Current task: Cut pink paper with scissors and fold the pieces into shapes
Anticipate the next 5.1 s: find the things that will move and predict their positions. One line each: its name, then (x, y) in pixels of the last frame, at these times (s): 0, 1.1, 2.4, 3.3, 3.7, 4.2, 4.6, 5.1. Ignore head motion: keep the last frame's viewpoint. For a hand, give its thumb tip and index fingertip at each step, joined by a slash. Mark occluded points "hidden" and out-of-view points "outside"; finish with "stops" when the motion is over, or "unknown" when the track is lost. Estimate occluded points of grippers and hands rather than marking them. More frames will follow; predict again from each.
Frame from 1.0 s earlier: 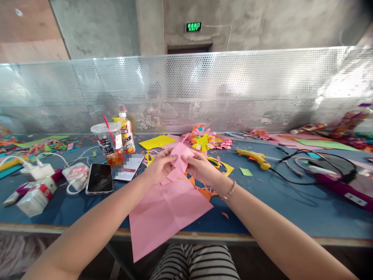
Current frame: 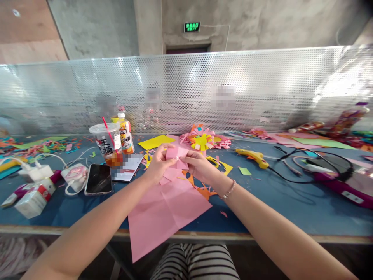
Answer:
small pink paper piece: (177, 156) (177, 162) (180, 162) (180, 162) (180, 164) (178, 162) (175, 158) (178, 154)
left hand: (177, 159)/(174, 148) (176, 157)/(172, 153) (179, 160)/(174, 150) (179, 158)/(179, 156) (180, 159)/(180, 157) (175, 155)/(176, 155) (172, 151)/(171, 153) (177, 155)/(176, 156)

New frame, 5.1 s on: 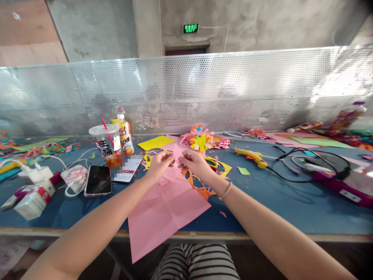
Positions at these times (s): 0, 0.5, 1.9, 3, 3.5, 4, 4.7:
small pink paper piece: (177, 154) (177, 154) (178, 159) (179, 161) (179, 161) (177, 161) (176, 162)

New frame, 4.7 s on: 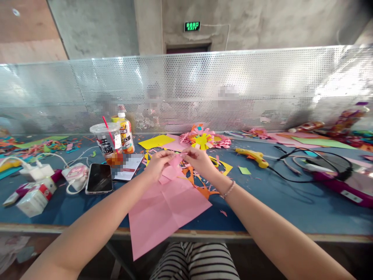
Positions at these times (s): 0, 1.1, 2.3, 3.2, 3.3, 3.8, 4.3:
small pink paper piece: (177, 161) (179, 156) (181, 157) stops
right hand: (182, 155)/(180, 156) (187, 154)/(184, 153) (189, 155)/(180, 153) (190, 158)/(180, 152) (190, 158)/(181, 154) (192, 158)/(179, 155) (186, 158)/(179, 153)

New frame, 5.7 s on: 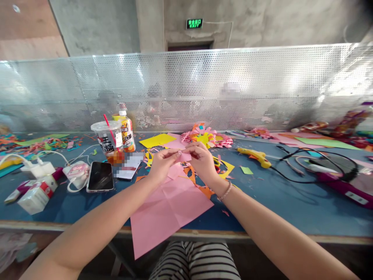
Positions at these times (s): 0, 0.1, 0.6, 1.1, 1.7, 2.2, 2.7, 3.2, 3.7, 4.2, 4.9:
right hand: (190, 156)/(183, 153) (189, 156)/(182, 152) (184, 155)/(181, 153) (187, 156)/(182, 154) (189, 157)/(181, 153) (188, 157)/(182, 152) (186, 158)/(179, 154) (184, 158)/(184, 147) (180, 154)/(180, 156) stops

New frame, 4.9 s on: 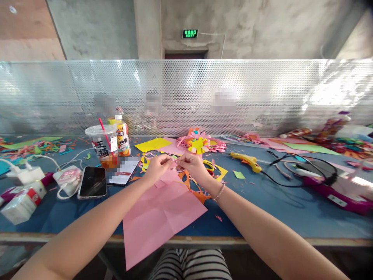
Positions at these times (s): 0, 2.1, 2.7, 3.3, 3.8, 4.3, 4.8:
left hand: (174, 160)/(176, 162) (171, 160)/(168, 167) (174, 160)/(176, 163) (179, 168)/(176, 171) (175, 161)/(170, 165) (175, 162)/(172, 165) (178, 164)/(175, 167)
right hand: (176, 160)/(178, 164) (180, 166)/(170, 166) (176, 161)/(177, 168) (177, 163)/(178, 167) (180, 161)/(176, 156) (181, 163)/(176, 163) (180, 158)/(180, 160)

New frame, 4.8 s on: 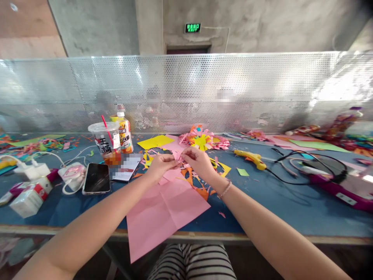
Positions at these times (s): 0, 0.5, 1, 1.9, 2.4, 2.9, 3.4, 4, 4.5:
small pink paper piece: (177, 156) (178, 157) (179, 160) (178, 160) (176, 159) (176, 160) (174, 158) (168, 156) (165, 152)
red-handled scissors: (210, 164) (210, 164) (210, 164) (210, 164) (202, 162) (196, 161) (192, 160) (194, 157) hidden
left hand: (180, 161)/(178, 163) (180, 160)/(177, 163) (181, 164)/(180, 164) (181, 164)/(178, 165) (174, 156)/(178, 163) (175, 157)/(175, 157) (174, 156)/(173, 156) (170, 152)/(169, 152) (166, 149)/(164, 152)
right hand: (183, 155)/(182, 157) (182, 155)/(183, 156) (179, 158)/(184, 164) (180, 157)/(181, 161) (184, 157)/(183, 159) (192, 157)/(187, 149) (202, 169)/(202, 164) (190, 158)/(193, 158) unknown

